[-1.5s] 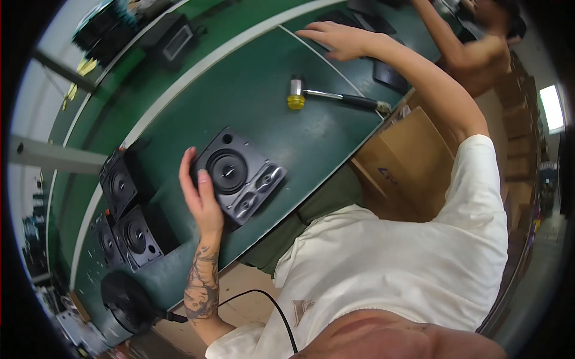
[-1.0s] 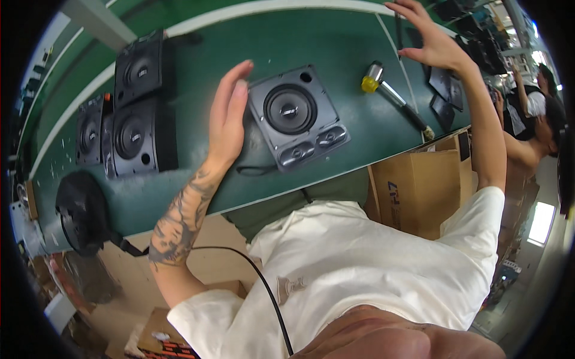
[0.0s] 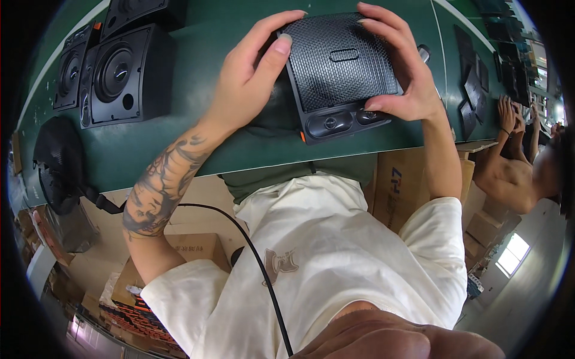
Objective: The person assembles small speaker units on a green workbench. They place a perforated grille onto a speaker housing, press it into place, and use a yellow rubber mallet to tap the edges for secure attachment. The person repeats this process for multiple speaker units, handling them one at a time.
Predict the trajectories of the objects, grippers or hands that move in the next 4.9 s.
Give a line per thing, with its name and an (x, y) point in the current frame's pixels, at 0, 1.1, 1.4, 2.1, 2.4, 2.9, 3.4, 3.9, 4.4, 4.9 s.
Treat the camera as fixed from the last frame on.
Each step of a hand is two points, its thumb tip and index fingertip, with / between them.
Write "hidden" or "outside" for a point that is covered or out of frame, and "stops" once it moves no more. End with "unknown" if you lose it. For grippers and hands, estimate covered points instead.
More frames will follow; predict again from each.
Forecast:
black speaker housing: (341, 79) (342, 84) (342, 87) (339, 106) (334, 81) (338, 63) (333, 37) (336, 43) (337, 55) (328, 60)
black perforated grille: (341, 61) (343, 71) (341, 74) (326, 84) (332, 66) (361, 83) (319, 66) (335, 65) (342, 50) (345, 62)
left hand: (287, 43)/(296, 16) (295, 48)/(296, 15) (301, 42)/(299, 14) (307, 46)/(307, 16) (296, 58)/(297, 26) (314, 89)/outside (297, 84)/(274, 8) (315, 51)/outside (366, 43)/outside (310, 54)/outside
right hand: (366, 110)/(363, 22) (361, 109)/(351, 42) (360, 108)/(346, 52) (321, 130)/(295, 46) (342, 83)/(349, 3) (362, 93)/(398, 16) (380, 68)/outside (362, 72)/(376, 5) (370, 60)/(411, 6) (393, 59)/(406, 18)

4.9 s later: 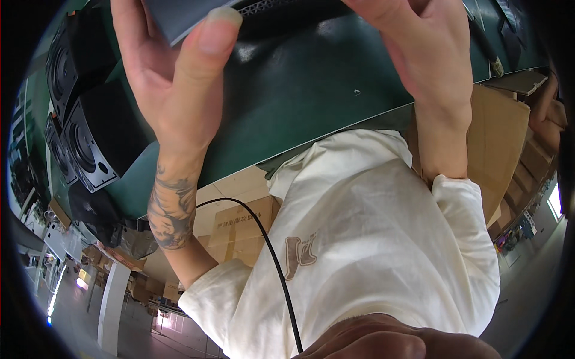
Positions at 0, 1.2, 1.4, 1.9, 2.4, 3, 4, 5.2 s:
black speaker housing: (252, 18) outside outside (255, 8) (254, 12) (261, 18) outside outside
black perforated grille: (270, 9) outside (266, 1) outside (267, 2) (266, 10) (237, 2) (235, 18)
left hand: (194, 41)/outside (211, 17)/outside (202, 31)/outside (192, 20)/outside (192, 14)/outside (184, 22)/outside (162, 27)/outside (133, 40)/outside

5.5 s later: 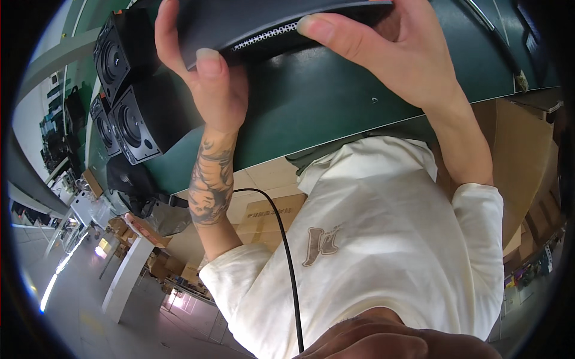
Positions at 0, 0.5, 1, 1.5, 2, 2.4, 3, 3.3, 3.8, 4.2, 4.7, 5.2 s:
black speaker housing: (274, 29) (279, 25) (283, 19) (281, 7) (268, 13) (258, 7) (287, 13) (281, 20) (291, 19) (287, 21) (290, 20) (286, 10)
black perforated grille: (266, 39) (278, 36) (299, 36) (272, 30) (257, 35) (267, 23) (293, 34) (273, 24) (287, 25) (283, 23) (287, 21) (280, 12)
yellow rubber mallet: (492, 34) (492, 34) (492, 34) (492, 34) (492, 34) (492, 34) (492, 34) (492, 34) outside (115, 91) (133, 73) outside
left hand: (195, 61)/(154, 6) (229, 53)/outside (270, 54)/(175, 1) (292, 30)/outside (287, 32)/outside (271, 25)/(176, 1) (235, 39)/(209, 0) (199, 17)/outside (262, 24)/outside (259, 15)/outside (268, 15)/outside (252, 12)/outside
right hand: (311, 35)/outside (288, 31)/outside (326, 24)/outside (313, 16)/outside (305, 26)/outside (305, 9)/outside outside outside outside unknown

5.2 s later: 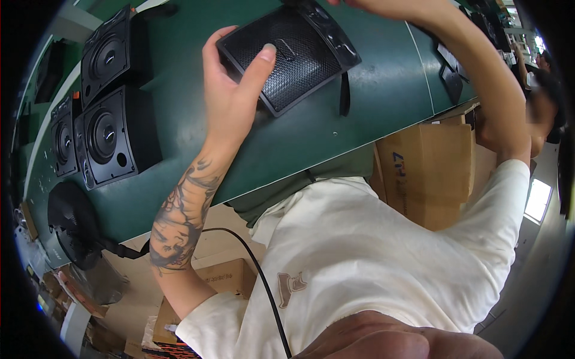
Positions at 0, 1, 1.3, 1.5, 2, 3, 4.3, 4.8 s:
black speaker housing: (287, 58) (285, 56) (286, 57) (294, 61) (297, 71) (308, 59) outside outside
black perforated grille: (282, 59) (284, 58) (286, 58) (293, 60) (300, 70) (286, 64) hidden hidden
yellow rubber mallet: (310, 4) (287, 12) (279, 15) (299, 26) (310, 45) hidden (406, 61) (406, 61)
left hand: (270, 52)/(238, 32) (272, 51)/(241, 29) (255, 45)/(240, 25) (230, 43)/(237, 26) (242, 33)/(247, 22) (260, 67)/(251, 31) outside outside
right hand: outside outside outside/(299, 4) (313, 9)/(316, 20) (318, 43)/(313, 40) (386, 15)/(381, 19) (377, 123)/(378, 110) (385, 139)/(384, 126)

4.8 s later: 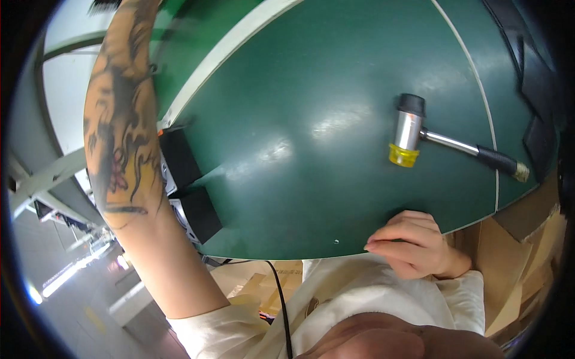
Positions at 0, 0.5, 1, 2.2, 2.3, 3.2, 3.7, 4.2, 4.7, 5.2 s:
black speaker housing: (152, 97) (144, 107) (151, 88) (284, 201) (284, 201) (286, 206) (270, 226) (240, 240) (267, 227) (268, 226)
black perforated grille: hidden hidden hidden (519, 70) (514, 44) (460, 64) (414, 49) (263, 260) (292, 216) (288, 217)
black perforated grille: hidden hidden hidden hidden hidden (421, 69) (417, 58) stops
left hand: outside (134, 74)/(118, 76) (147, 87)/(128, 58) (235, 188)/(222, 154) (236, 190)/(221, 157) (249, 186)/(233, 154) (239, 204)/(219, 173) (249, 227)/(243, 217) (241, 199)/(256, 210) (264, 210)/(267, 215)
right hand: (385, 248)/(372, 246) (389, 246)/(380, 247) (376, 231)/(364, 225) (521, 61)/(542, 74) (499, 63)/(524, 51) (468, 90)/(465, 31) (486, 56)/(470, 41) (280, 307)/(258, 251) (330, 250)/(285, 219) (324, 252)/(284, 218)

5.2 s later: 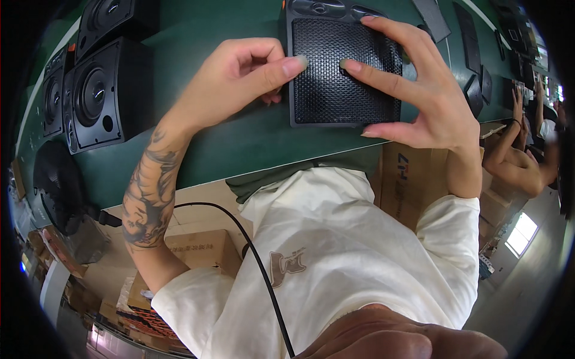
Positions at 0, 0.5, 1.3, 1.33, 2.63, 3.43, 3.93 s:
black speaker housing: (343, 65) (339, 65) (334, 67) (332, 68) (315, 32) (336, 49) (324, 49)
black perforated grille: (346, 72) (343, 72) (337, 70) (335, 71) (325, 37) (356, 67) (351, 64)
left hand: (296, 66)/(278, 87) (301, 50)/(279, 86) (305, 16)/(277, 78) (303, 13)/(278, 79) (283, 31)/outside (331, 52)/outside (321, 49)/outside
right hand: (374, 129)/(352, 67) (373, 131)/(348, 70) (352, 128)/(315, 89) (352, 125)/(315, 89) (352, 82)/(401, 16) (387, 54)/(400, 11) (386, 56)/(403, 10)

